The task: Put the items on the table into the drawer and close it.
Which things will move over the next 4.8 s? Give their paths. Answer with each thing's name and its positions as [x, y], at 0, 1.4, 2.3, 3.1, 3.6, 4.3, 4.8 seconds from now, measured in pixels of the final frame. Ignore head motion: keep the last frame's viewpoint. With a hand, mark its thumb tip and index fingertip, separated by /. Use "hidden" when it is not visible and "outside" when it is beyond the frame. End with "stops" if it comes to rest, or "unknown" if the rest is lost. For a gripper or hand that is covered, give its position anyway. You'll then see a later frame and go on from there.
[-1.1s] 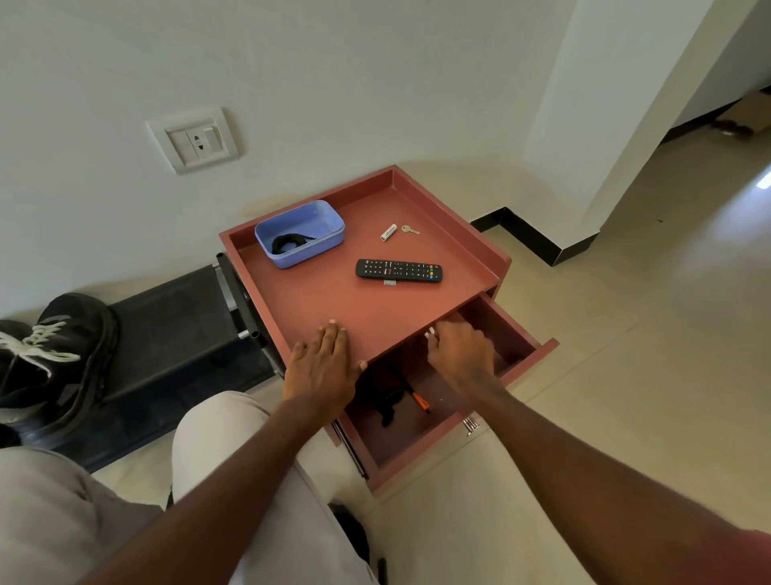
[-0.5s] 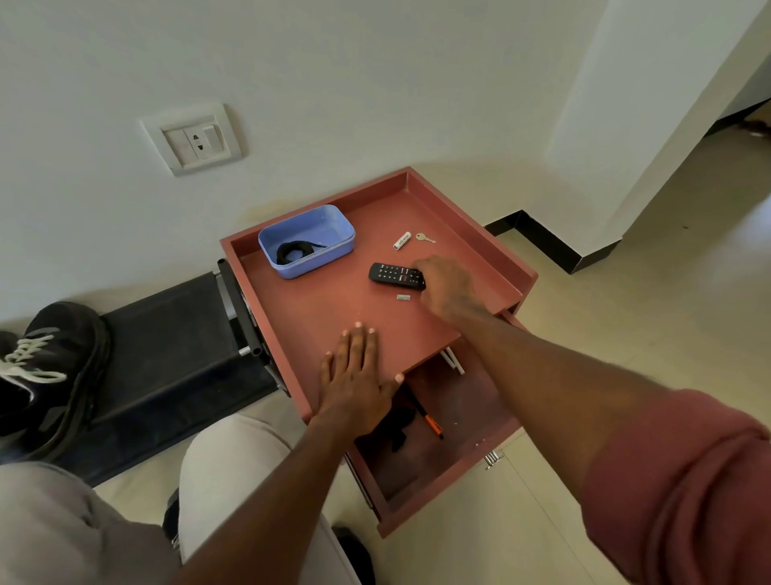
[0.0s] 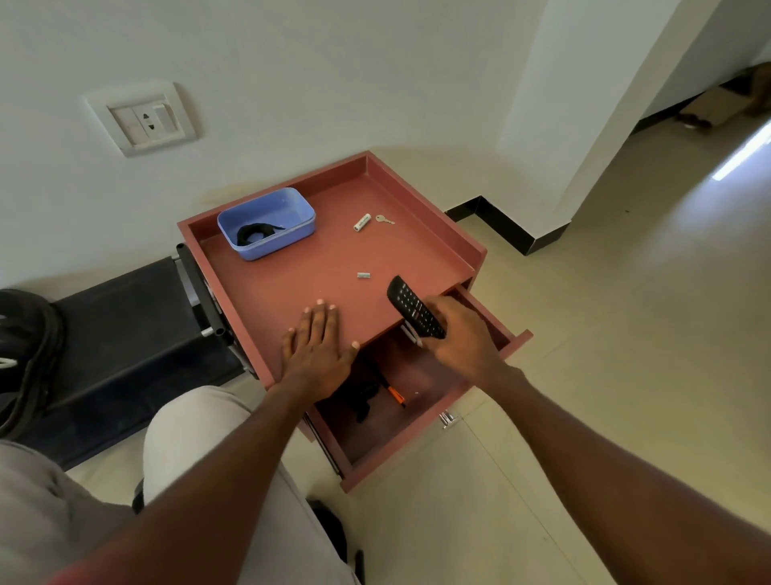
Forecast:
black remote control: [417, 310] [404, 371] stops
small grey cylinder: [364, 276] [362, 275] hidden [432, 375] stops
white battery: [363, 222] [363, 222] [363, 222] [360, 223] [366, 253] [409, 325] [437, 372]
left hand: [355, 339]/[331, 304] [357, 329]/[336, 297] [380, 324]/[363, 289] [378, 309]/[352, 278] stops
right hand: [421, 349]/[422, 309] [363, 277]/[363, 270] [437, 350]/[437, 347] [379, 241]/[364, 217] [373, 260]/[370, 253] [437, 352]/[438, 343] [413, 260]/[414, 262]

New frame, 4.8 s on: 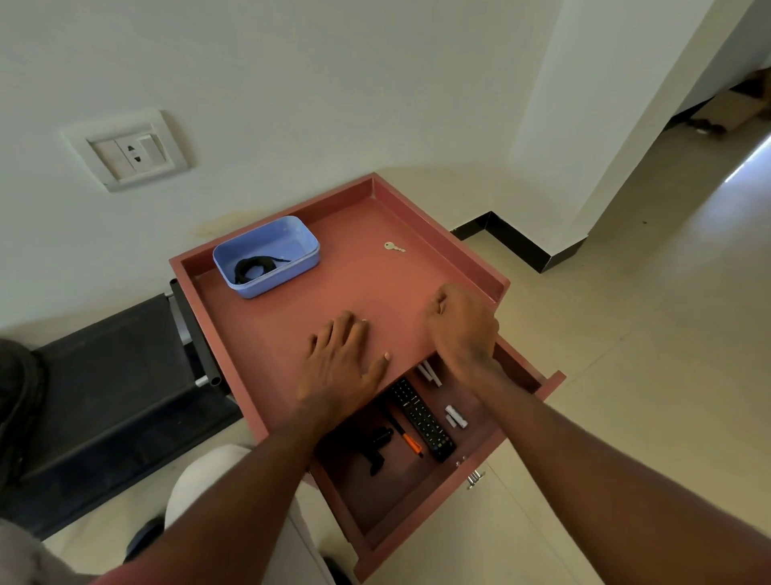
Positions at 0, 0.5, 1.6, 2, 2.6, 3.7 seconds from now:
small silver key: [394, 247] hidden [431, 326] [446, 377] hidden hidden
red wooden drawer: [435, 434] [435, 434] [435, 434] [435, 434] [435, 434] [407, 393]
left hand: [385, 352]/[363, 322] [381, 346]/[360, 319] [376, 355]/[360, 316] [377, 366]/[357, 325] [377, 372]/[357, 330] [361, 449]/[336, 378]
right hand: [428, 297]/[429, 298] [395, 257]/[390, 254] [422, 326]/[456, 331] [453, 379]/[458, 378] [469, 376]/[468, 373] [405, 409]/[395, 353]

